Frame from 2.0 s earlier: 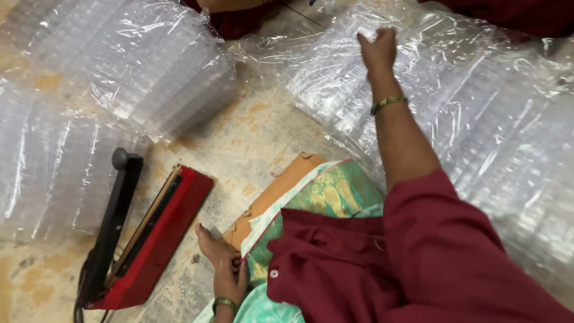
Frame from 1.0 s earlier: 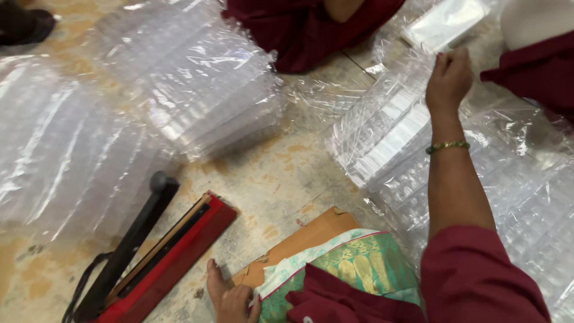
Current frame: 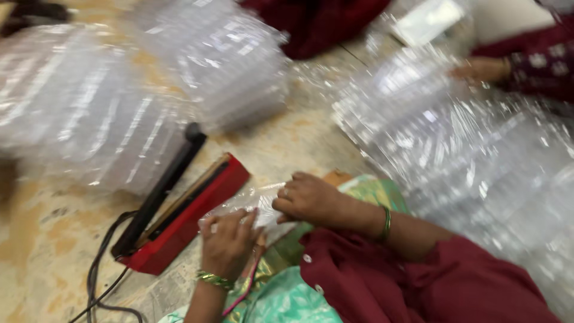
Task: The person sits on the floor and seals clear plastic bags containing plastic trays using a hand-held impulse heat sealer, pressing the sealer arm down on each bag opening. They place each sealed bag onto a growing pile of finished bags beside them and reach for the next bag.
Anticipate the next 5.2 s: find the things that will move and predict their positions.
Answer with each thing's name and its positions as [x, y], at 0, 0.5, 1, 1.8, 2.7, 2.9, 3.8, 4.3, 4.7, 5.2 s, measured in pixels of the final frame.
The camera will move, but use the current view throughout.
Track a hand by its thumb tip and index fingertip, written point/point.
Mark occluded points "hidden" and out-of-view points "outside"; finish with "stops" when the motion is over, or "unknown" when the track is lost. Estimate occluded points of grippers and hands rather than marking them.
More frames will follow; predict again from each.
red and black heat sealer: [182, 215] [182, 215] [182, 215] [182, 215] [182, 215] [180, 221] [185, 208] [190, 203] [193, 209] [192, 211]
clear bag of plastic trays: [258, 214] [269, 226] [280, 220] [254, 192] [260, 202] [253, 217] [233, 238] stops
left hand: [255, 233]/[250, 214] [217, 239]/[215, 217] [220, 221]/[225, 216] [175, 95]/[184, 102] [195, 147]/[189, 150] [176, 177]/[171, 180] [160, 195]/[157, 199] [171, 199]/[166, 204] [174, 202]/[168, 209] [171, 206]/[166, 212]
right hand: [279, 224]/[285, 210] [312, 218]/[328, 198] [328, 203]/[331, 155] [297, 229]/[292, 205] [295, 206]/[290, 200] [290, 219]/[284, 211] [241, 148]/[248, 140] [220, 136]/[226, 134] [225, 146]/[230, 148] [221, 147]/[225, 147]

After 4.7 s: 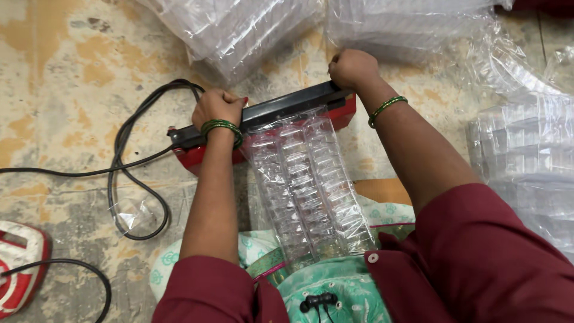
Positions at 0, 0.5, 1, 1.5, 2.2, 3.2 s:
left hand: [245, 100]/[235, 104] [239, 101]/[230, 105] [238, 101]/[229, 105] [238, 101]/[230, 104] [237, 100]/[228, 104] [202, 145]/[196, 141]
right hand: [333, 66]/[334, 70] [329, 64]/[331, 66] [329, 62]/[331, 63] [329, 61]/[331, 61] [327, 59]/[330, 60] [319, 187]/[325, 165]

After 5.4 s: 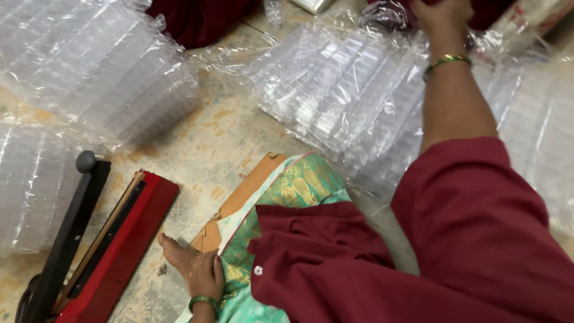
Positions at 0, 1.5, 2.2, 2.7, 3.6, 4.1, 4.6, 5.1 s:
clear bag of plastic trays: hidden hidden [160, 221] [168, 230] [146, 257] [182, 229] [190, 208] [176, 199]
left hand: [217, 258]/[216, 252] [191, 234]/[172, 222] [180, 237]/[153, 199] [207, 275]/[179, 234] [137, 266]/[70, 262] [170, 239]/[168, 232] [103, 200]/[127, 187] [46, 121]/[59, 128]

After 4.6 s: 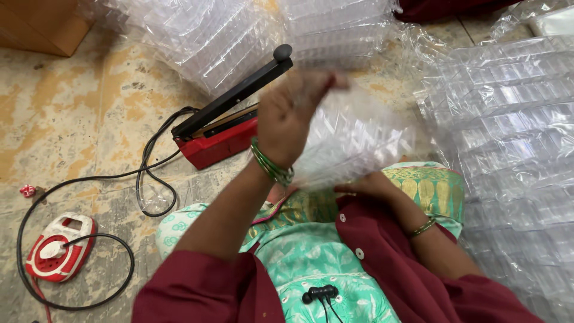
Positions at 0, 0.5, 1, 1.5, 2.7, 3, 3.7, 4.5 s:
red and black heat sealer: [231, 133] [231, 133] [231, 133] [237, 118] [234, 115] [237, 122] [241, 126] [245, 129]
clear bag of plastic trays: [350, 139] [341, 125] [337, 129] [300, 153] [282, 171] stops
left hand: [328, 84]/[339, 87] [296, 6]/[295, 17] [304, 56]/[294, 57] [250, 99]/[238, 101] [235, 110]/[227, 113] [239, 117]/[233, 121] [236, 121]/[233, 124] [234, 120]/[232, 124]
right hand: [342, 189]/[345, 166] [362, 179]/[354, 164] [361, 162]/[358, 157] [335, 177]/[330, 168] [273, 49]/[292, 59] [293, 62]/[299, 78] [300, 66]/[311, 82] [296, 65]/[311, 82]

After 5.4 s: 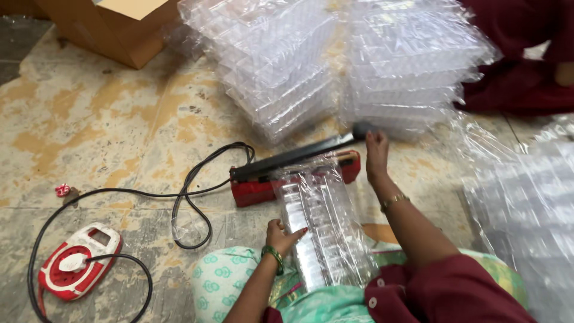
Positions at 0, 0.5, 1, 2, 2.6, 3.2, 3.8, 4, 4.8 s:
clear bag of plastic trays: [323, 226] [330, 224] [388, 202] [408, 165] [397, 147] [383, 117] [394, 111] stops
left hand: [307, 229]/[277, 219] [306, 237]/[293, 222] [321, 225]/[313, 200] [339, 272]/[331, 261] [341, 282]/[333, 267] [331, 293]/[323, 279] [328, 264]/[320, 258] [325, 257]/[320, 250] [315, 251]/[314, 239]
right hand: [365, 130]/[366, 130] [354, 241]/[349, 217] [424, 231]/[422, 209] [416, 163]/[425, 188] [390, 145]/[410, 173] [367, 118]/[391, 138] [388, 162]/[387, 163] [456, 181]/[451, 172] outside

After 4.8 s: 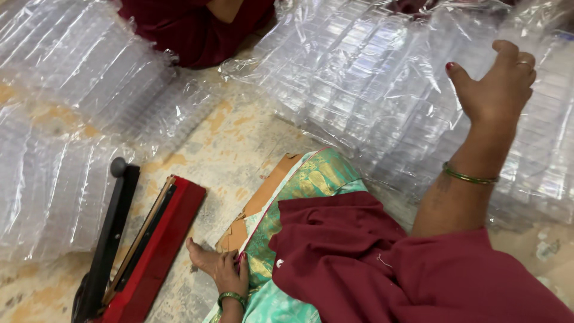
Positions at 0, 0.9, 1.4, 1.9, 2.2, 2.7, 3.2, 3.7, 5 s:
clear bag of plastic trays: hidden [476, 101] [408, 90] [316, 75] [187, 178] [201, 216] [197, 233] [212, 227] [235, 178]
left hand: [244, 258]/[235, 251] [242, 261]/[232, 252] [246, 252]/[236, 247] [209, 226]/[193, 212] [152, 198]/[123, 183] [164, 204]/[156, 196] [149, 250]/[143, 257] [162, 259]/[152, 256] [174, 199]/[166, 195]
right hand: [453, 70]/[501, 45] [502, 27]/[525, 16] unknown

